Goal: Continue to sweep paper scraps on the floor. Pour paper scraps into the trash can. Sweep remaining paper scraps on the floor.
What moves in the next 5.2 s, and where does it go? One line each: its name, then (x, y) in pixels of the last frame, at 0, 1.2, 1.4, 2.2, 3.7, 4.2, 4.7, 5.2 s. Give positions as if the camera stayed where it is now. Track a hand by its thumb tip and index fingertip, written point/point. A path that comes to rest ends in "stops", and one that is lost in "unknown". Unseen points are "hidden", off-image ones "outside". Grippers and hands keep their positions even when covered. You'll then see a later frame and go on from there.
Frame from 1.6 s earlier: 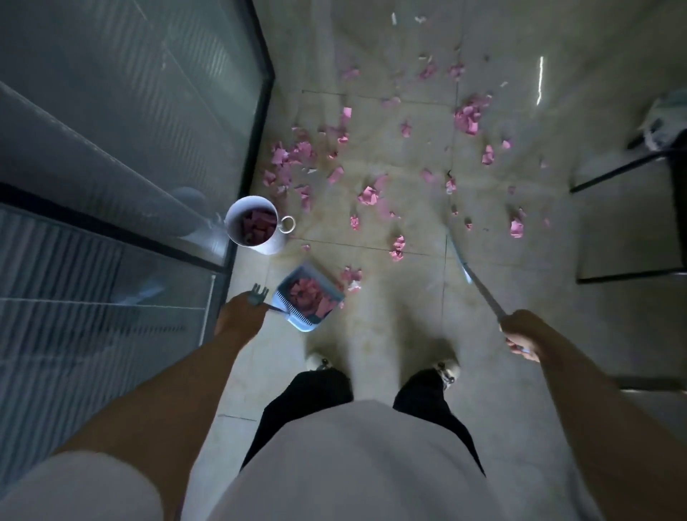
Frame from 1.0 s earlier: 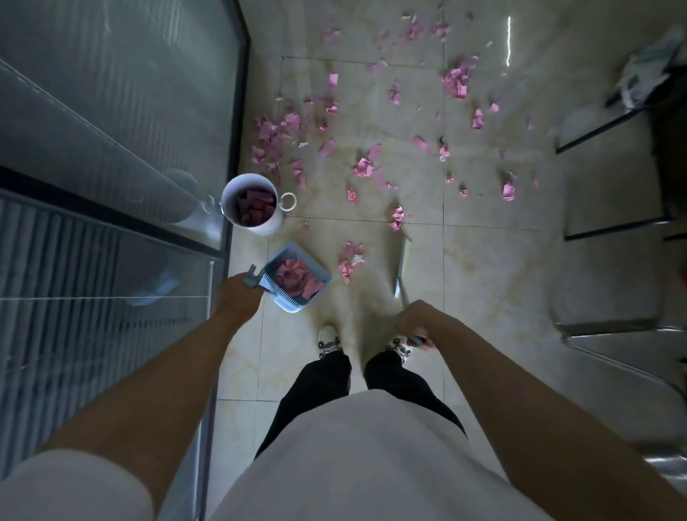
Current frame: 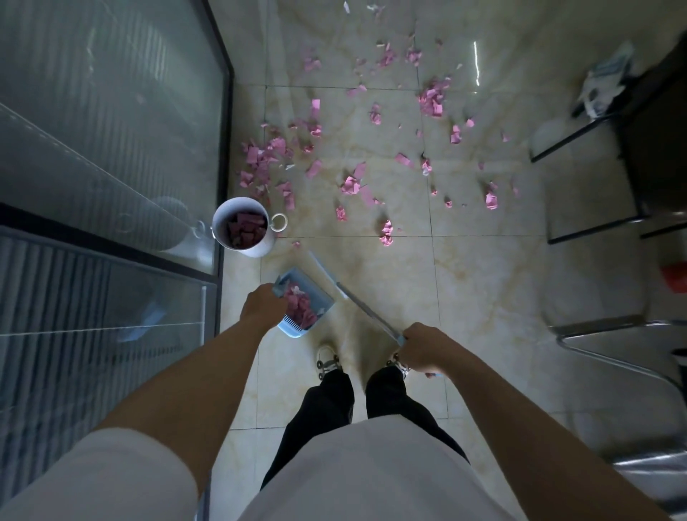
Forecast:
blue long-handled dustpan: (302, 303) (406, 275) (421, 272) (409, 183) (295, 153) (341, 203) (423, 236) (482, 204)
blue broom with metal handle: (340, 288) (431, 228) (433, 215) (472, 196) (452, 169) (450, 179) (485, 215) (492, 143)
pink paper scraps: (351, 185) (351, 185) (351, 185) (351, 185) (351, 185) (351, 185) (351, 185) (490, 115)
left hand: (282, 296)/(279, 300) (345, 235)/(349, 246) (349, 238)/(359, 248) (445, 196)/(443, 208) (455, 205)/(429, 208) (465, 190)/(440, 199) (454, 207)/(454, 218) (455, 170)/(460, 183)
right hand: (409, 349)/(406, 350) (477, 263)/(486, 262) (493, 240)/(498, 242) (523, 208)/(523, 208) (530, 186)/(519, 190) (529, 195)/(527, 198) (552, 196)/(560, 194) (556, 169)/(564, 165)

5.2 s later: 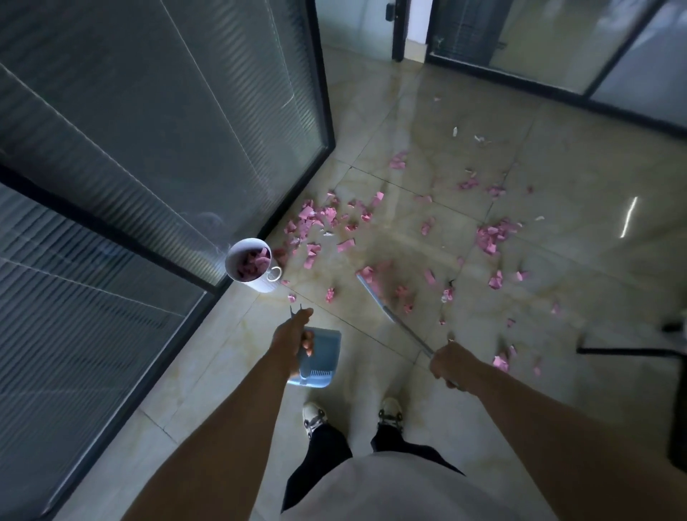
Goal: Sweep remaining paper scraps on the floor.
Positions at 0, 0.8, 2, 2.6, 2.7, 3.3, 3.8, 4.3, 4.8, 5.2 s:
blue long-handled dustpan: (319, 358) (437, 334) (390, 246) (438, 196) (456, 191) (481, 187) (428, 224) (370, 286) (326, 318) (324, 314)
blue broom with metal handle: (386, 309) (563, 353) (438, 270) (554, 232) (585, 232) (626, 201) (558, 180) (466, 216) (385, 257) (366, 241)
pink paper scraps: (384, 285) (454, 287) (425, 259) (435, 247) (435, 247) (435, 247) (532, 184) (439, 224) (365, 266) (357, 269)
left hand: (315, 314)/(310, 328) (428, 285)/(423, 296) (384, 226)/(384, 229) (425, 176)/(425, 182) (439, 173)/(439, 177) (439, 183)/(445, 186) (403, 232)/(410, 239) (345, 289)/(348, 292) (309, 325)/(311, 329) (308, 315)/(308, 318)
right hand: (440, 371)/(440, 372) (538, 437)/(544, 439) (437, 323)/(437, 323) (533, 288)/(535, 296) (563, 283)/(565, 292) (585, 226)/(591, 216) (548, 213)/(553, 205) (497, 257)/(498, 255) (438, 293)/(443, 295) (438, 269)/(434, 269)

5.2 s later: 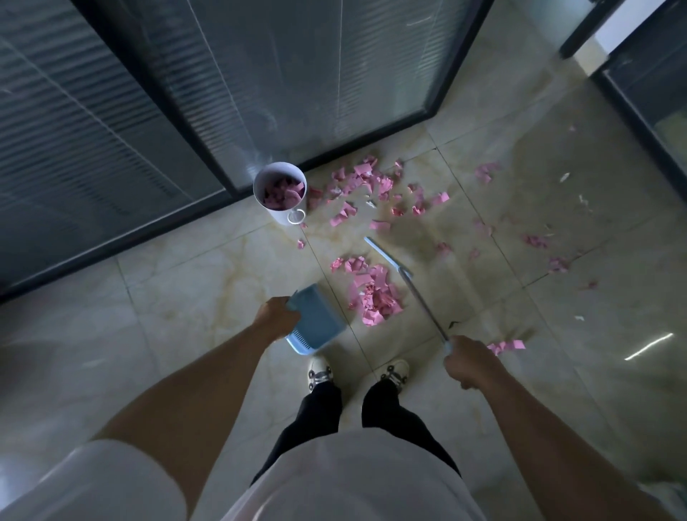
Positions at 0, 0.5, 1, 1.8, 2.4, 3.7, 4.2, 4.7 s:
blue long-handled dustpan: (313, 319) (316, 314) (313, 310) (340, 314) (338, 314) (303, 327) (321, 362) (291, 396)
blue broom with metal handle: (401, 272) (378, 274) (397, 265) (392, 310) (379, 294) (385, 347) (436, 391) (397, 446)
pink paper scraps: (374, 294) (378, 297) (380, 297) (370, 303) (342, 311) (308, 314) (322, 341) (298, 375)
left hand: (295, 312)/(295, 311) (289, 306)/(285, 313) (293, 304)/(291, 305) (328, 297)/(324, 296) (317, 307)/(313, 303) (277, 321)/(273, 317) (274, 349)/(271, 339) (272, 374)/(272, 364)
right hand: (455, 357)/(451, 347) (482, 339)/(466, 314) (514, 364)/(502, 333) (444, 409)/(440, 397) (460, 406)/(452, 386) (473, 433)/(467, 419) (493, 514)/(491, 501) outside

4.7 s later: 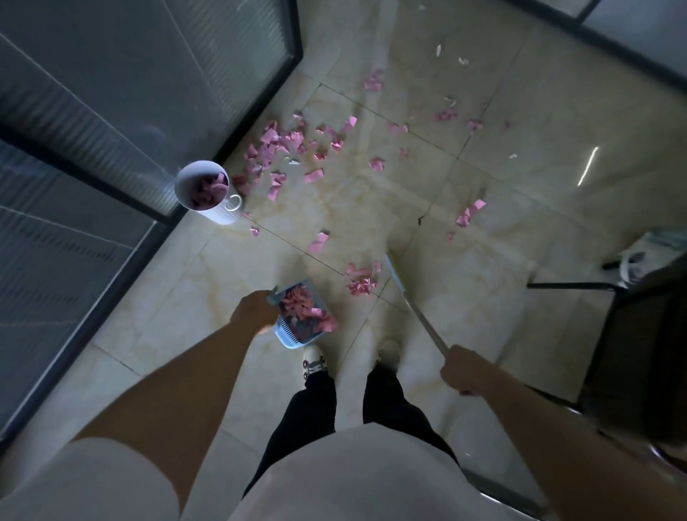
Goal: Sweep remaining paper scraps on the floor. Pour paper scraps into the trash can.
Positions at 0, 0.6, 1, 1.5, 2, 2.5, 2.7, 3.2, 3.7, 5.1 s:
blue long-handled dustpan: (302, 315) (278, 323) (277, 323) (257, 301) (259, 288) (214, 282) (219, 279) (226, 216) (167, 123) (130, 105)
blue broom with metal handle: (405, 293) (301, 329) (325, 281) (309, 256) (283, 272) (296, 230) (295, 212) (321, 189) (312, 172) (302, 159)
pink paper scraps: (304, 308) (284, 323) (279, 321) (259, 299) (262, 290) (229, 279) (229, 274) (226, 214) (164, 140) (356, 70)
left hand: (274, 304)/(271, 301) (256, 310)/(257, 309) (250, 316)/(246, 313) (232, 307)/(229, 305) (239, 300)/(238, 298) (200, 264)/(205, 282) (160, 255)/(167, 268) (136, 177)/(157, 187) (186, 106)/(207, 126) (298, 171)/(280, 177)
right hand: (451, 369)/(455, 371) (388, 382)/(389, 376) (399, 349)/(401, 340) (360, 311)/(366, 306) (373, 318)/(378, 313) (372, 301)/(373, 303) (368, 272)/(366, 281) (382, 201)/(383, 202) (362, 189)/(362, 188) (368, 187)/(371, 186)

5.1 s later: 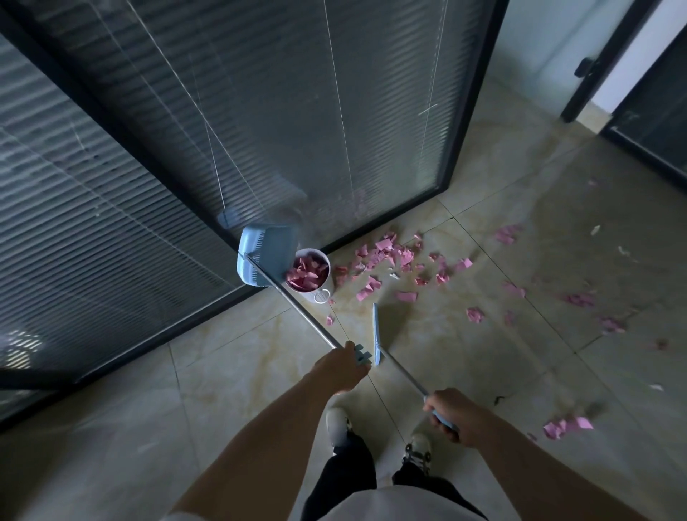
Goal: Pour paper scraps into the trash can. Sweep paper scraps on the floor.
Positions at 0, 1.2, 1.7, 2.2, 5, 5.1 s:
blue long-handled dustpan: (266, 255) (437, 302) (580, 372) (571, 364) (557, 292) (556, 291)
blue broom with metal handle: (380, 347) (542, 369) outside outside (641, 275) (640, 270)
pink paper scraps: (384, 258) (384, 258) (384, 258) (384, 258) (604, 263) (608, 260)
left hand: (369, 361)/(353, 350) (507, 360)/(484, 364) (594, 420)/(584, 415) (553, 351)/(553, 355) (544, 279)/(548, 280) (548, 274)/(550, 276)
right hand: (431, 411)/(433, 417) (577, 475)/(569, 475) outside outside (666, 315)/(661, 318) (684, 319)/(684, 319)

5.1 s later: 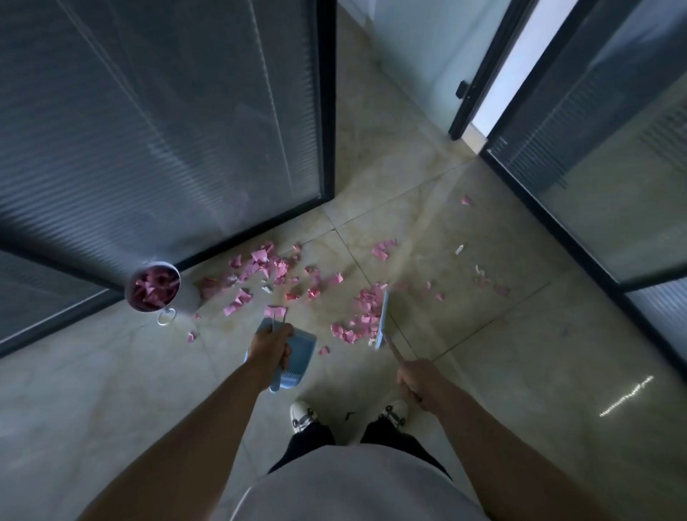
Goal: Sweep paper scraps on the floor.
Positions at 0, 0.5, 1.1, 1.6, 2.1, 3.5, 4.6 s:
blue long-handled dustpan: (293, 354) (396, 279) (537, 222) (519, 208) (440, 201) (423, 174) (364, 263)
blue broom with metal handle: (383, 331) (531, 297) outside (597, 265) (488, 241) (493, 156) (468, 222)
left hand: (291, 335)/(291, 339) (387, 272)/(390, 274) (502, 218)/(512, 221) (492, 207)/(500, 209) (436, 202)/(438, 202) (404, 183)/(410, 182) (343, 276)/(346, 278)
right hand: (406, 383)/(402, 385) (515, 349)/(518, 354) (673, 331)/(662, 333) (570, 278)/(563, 281) (494, 283)/(488, 281) (514, 195)/(509, 202) (526, 277)/(522, 273)

